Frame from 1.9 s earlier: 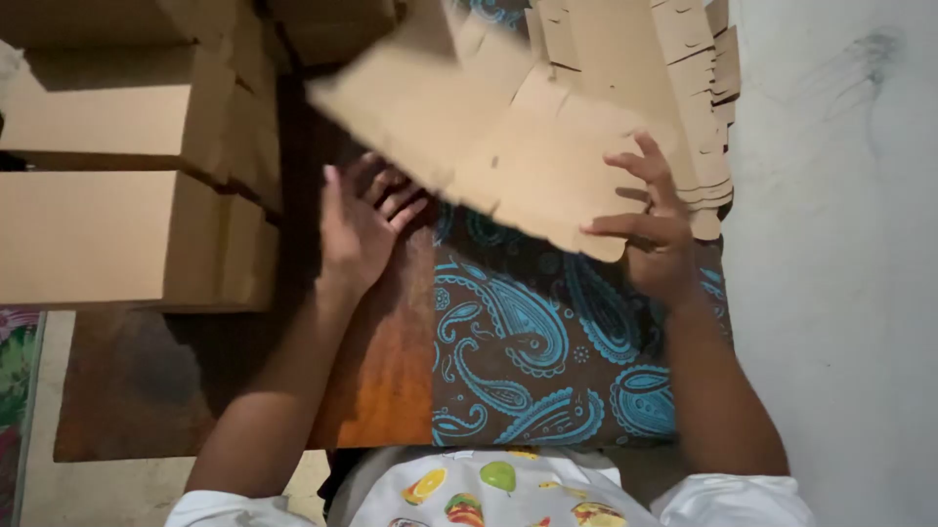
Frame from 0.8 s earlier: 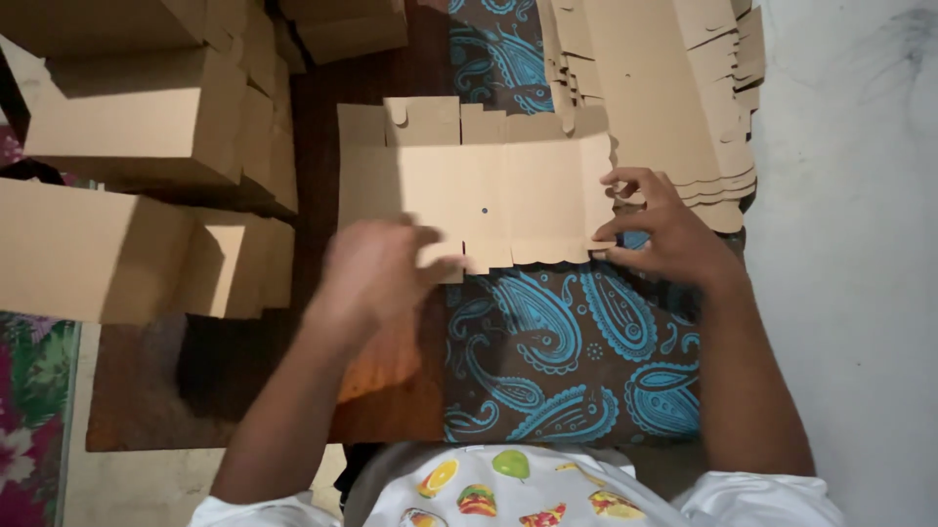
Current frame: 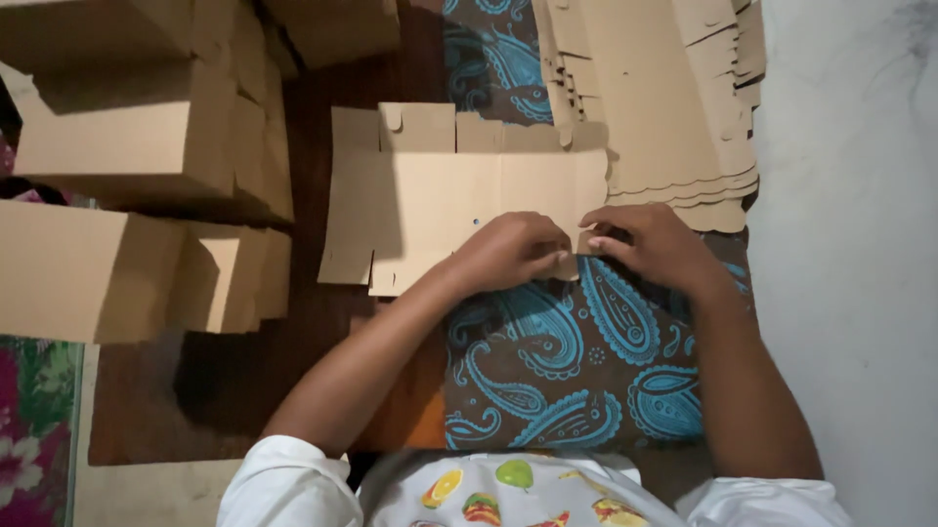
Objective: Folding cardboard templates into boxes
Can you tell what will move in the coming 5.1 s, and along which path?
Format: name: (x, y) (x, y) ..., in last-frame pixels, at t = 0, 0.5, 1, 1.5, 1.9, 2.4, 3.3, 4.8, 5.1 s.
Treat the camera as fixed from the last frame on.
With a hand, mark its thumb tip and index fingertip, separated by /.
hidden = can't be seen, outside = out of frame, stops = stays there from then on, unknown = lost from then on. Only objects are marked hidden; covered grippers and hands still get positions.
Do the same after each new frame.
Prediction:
brown cardboard box template: (472, 199) (471, 199) (471, 199) (471, 203) (507, 211) (496, 245) (486, 241) (484, 214) (482, 211)
left hand: (565, 261)/(568, 248) (561, 261)/(566, 248) (561, 271)/(566, 244) (562, 267)/(571, 217) (472, 180)/(460, 112) (429, 183)/(404, 214) (454, 169)/(440, 143) (440, 179)/(448, 167) (439, 173)/(446, 162)
right hand: (592, 246)/(580, 225) (591, 242)/(582, 226) (594, 244)/(584, 228) (595, 254)/(582, 224) (652, 191)/(650, 206) (578, 120)/(563, 97) (535, 155)/(518, 125) (525, 174)/(508, 149) (520, 177)/(520, 162)

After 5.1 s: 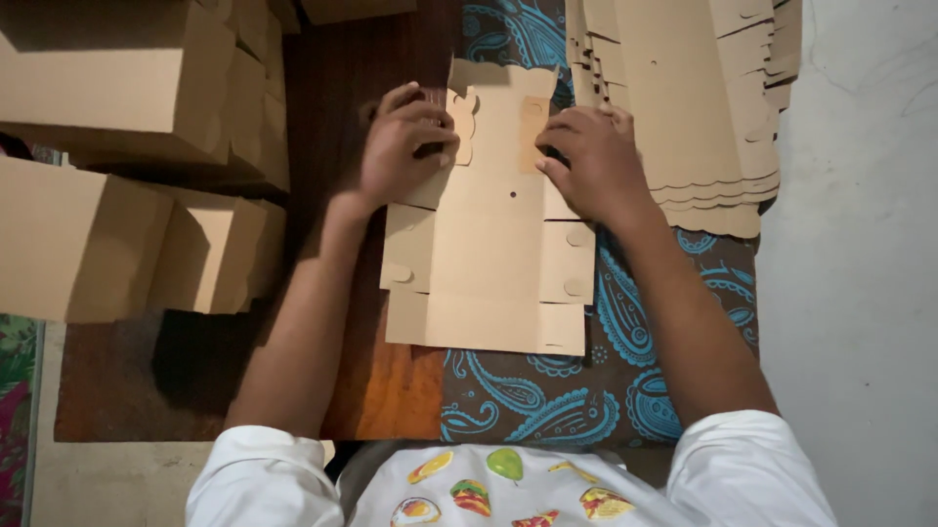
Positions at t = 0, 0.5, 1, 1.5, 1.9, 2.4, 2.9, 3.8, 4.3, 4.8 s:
brown cardboard box template: (494, 196) (496, 178) (494, 178) (495, 180) (493, 179) (494, 179) stops
left hand: (451, 151)/(460, 140) (444, 140)/(449, 132) (423, 190)/(404, 140) (446, 202)/(460, 200) (446, 207)/(453, 189) (445, 226)/(444, 214) (415, 206)/(405, 177) (454, 265)/(462, 237) (444, 267)/(461, 236) (447, 299)/(441, 262)
right hand: (538, 163)/(538, 147) (552, 136)/(549, 114) (573, 182)/(585, 135) (549, 196)/(537, 172) (545, 181)/(534, 173) (546, 193)/(535, 171) (579, 239)/(587, 187) (542, 265)/(540, 224) (552, 258)/(538, 225) (593, 283)/(573, 247)

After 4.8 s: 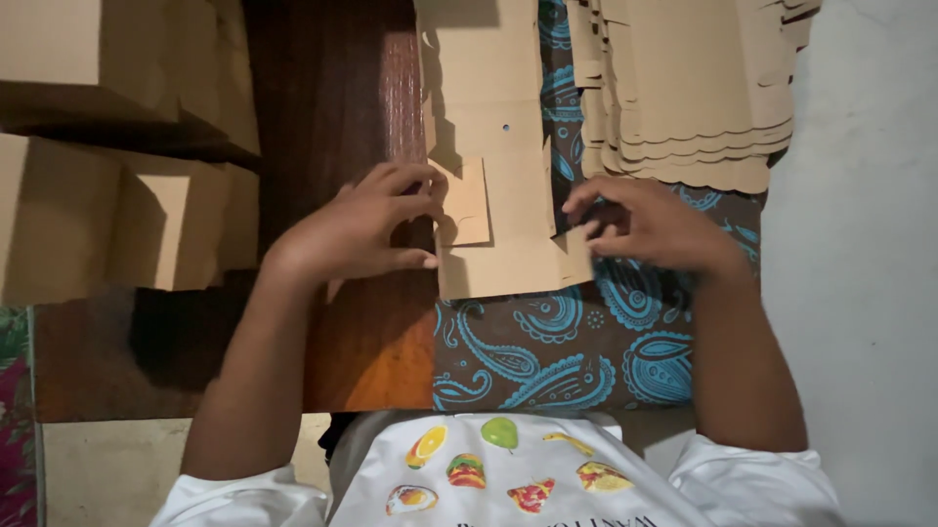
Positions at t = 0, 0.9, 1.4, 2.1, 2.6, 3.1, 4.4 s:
brown cardboard box template: (488, 135) (487, 136) (483, 139) (497, 158) (483, 128) (478, 130) (475, 148)
left hand: (433, 268)/(426, 228) (451, 284)/(449, 209) (492, 288)/(498, 232) (493, 140)/(505, 77) (444, 99)/(423, 23) (456, 75)/(429, 51) (448, 68)/(438, 16)
right hand: (589, 247)/(568, 209) (536, 280)/(543, 181) (495, 263)/(473, 214) (512, 166)/(501, 78) (517, 107)/(540, 18) (497, 40)/(531, 30) (472, 68)/(465, 18)

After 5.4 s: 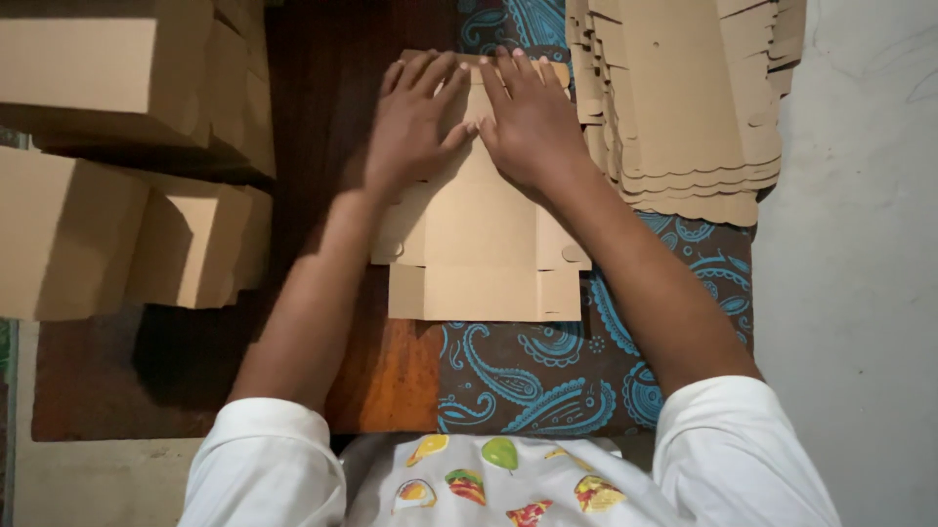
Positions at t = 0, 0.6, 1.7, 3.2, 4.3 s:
brown cardboard box template: (481, 176) (482, 171) (489, 203) (486, 181) (490, 210)
left hand: (473, 125)/(466, 68) (453, 106)/(446, 44) (494, 198)/(495, 141) (491, 291)/(517, 250) (496, 210)/(491, 154)
right hand: (479, 116)/(482, 59) (503, 65)/(495, 32) (486, 259)/(476, 185) (549, 132)/(518, 107) (496, 294)/(501, 252)

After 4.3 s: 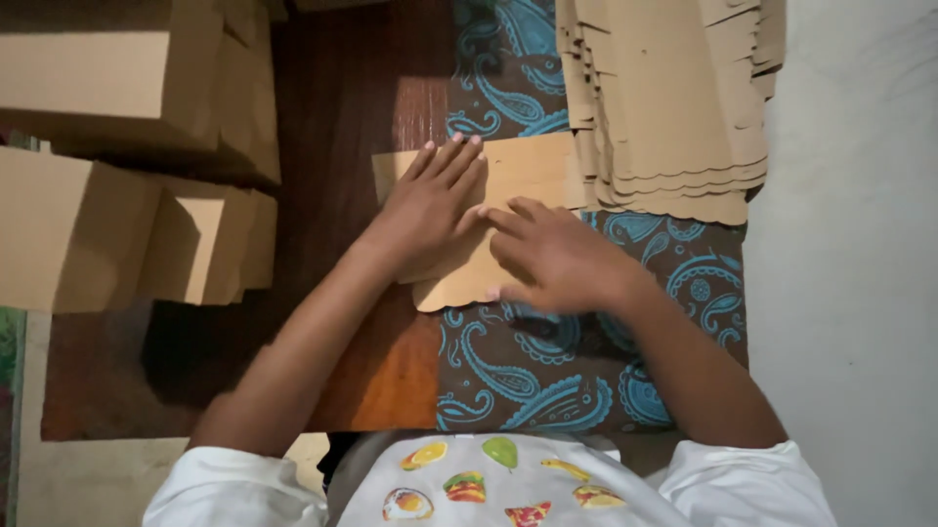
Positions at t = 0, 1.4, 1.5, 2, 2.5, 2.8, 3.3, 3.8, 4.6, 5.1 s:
brown cardboard box template: (484, 212) (475, 184) (478, 182) (490, 259) (469, 267) (470, 259) (461, 233) (473, 267) (481, 267) (478, 253)
left hand: (489, 213)/(484, 160) (498, 364)/(503, 329) (500, 321)/(489, 271) (504, 295)/(492, 278) (373, 451)/(422, 464) (471, 255)/(475, 195) (468, 203)/(471, 145) (481, 232)/(487, 158) (449, 197)/(459, 158) (437, 149)/(440, 181)
right hand: (490, 293)/(494, 253) (514, 241)/(496, 220) (519, 221)/(511, 200) (567, 341)/(545, 331) (530, 345)/(534, 341) (528, 351)/(527, 355) (496, 337)/(498, 323) (464, 220)/(484, 156) (486, 399)/(441, 360) (541, 316)/(540, 327)

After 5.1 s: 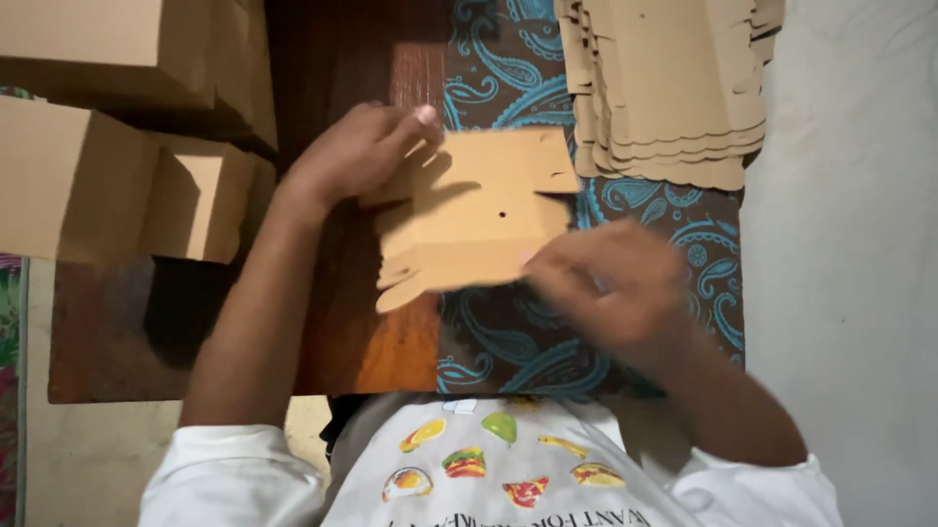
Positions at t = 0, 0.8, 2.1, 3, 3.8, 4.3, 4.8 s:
brown cardboard box template: (476, 212) (481, 188) (490, 196) stops
left hand: (435, 112)/(438, 147) (410, 178)/(432, 145) (513, 122)/(526, 93) (527, 129)/(538, 80) (515, 144)/(536, 78) (519, 145)/(534, 81) (517, 150)/(542, 98)
right hand: (538, 267)/(538, 278) (553, 63)/(555, 5) (529, 103)/(533, 84) (539, 87)/(537, 72) (539, 85)/(542, 76) stops

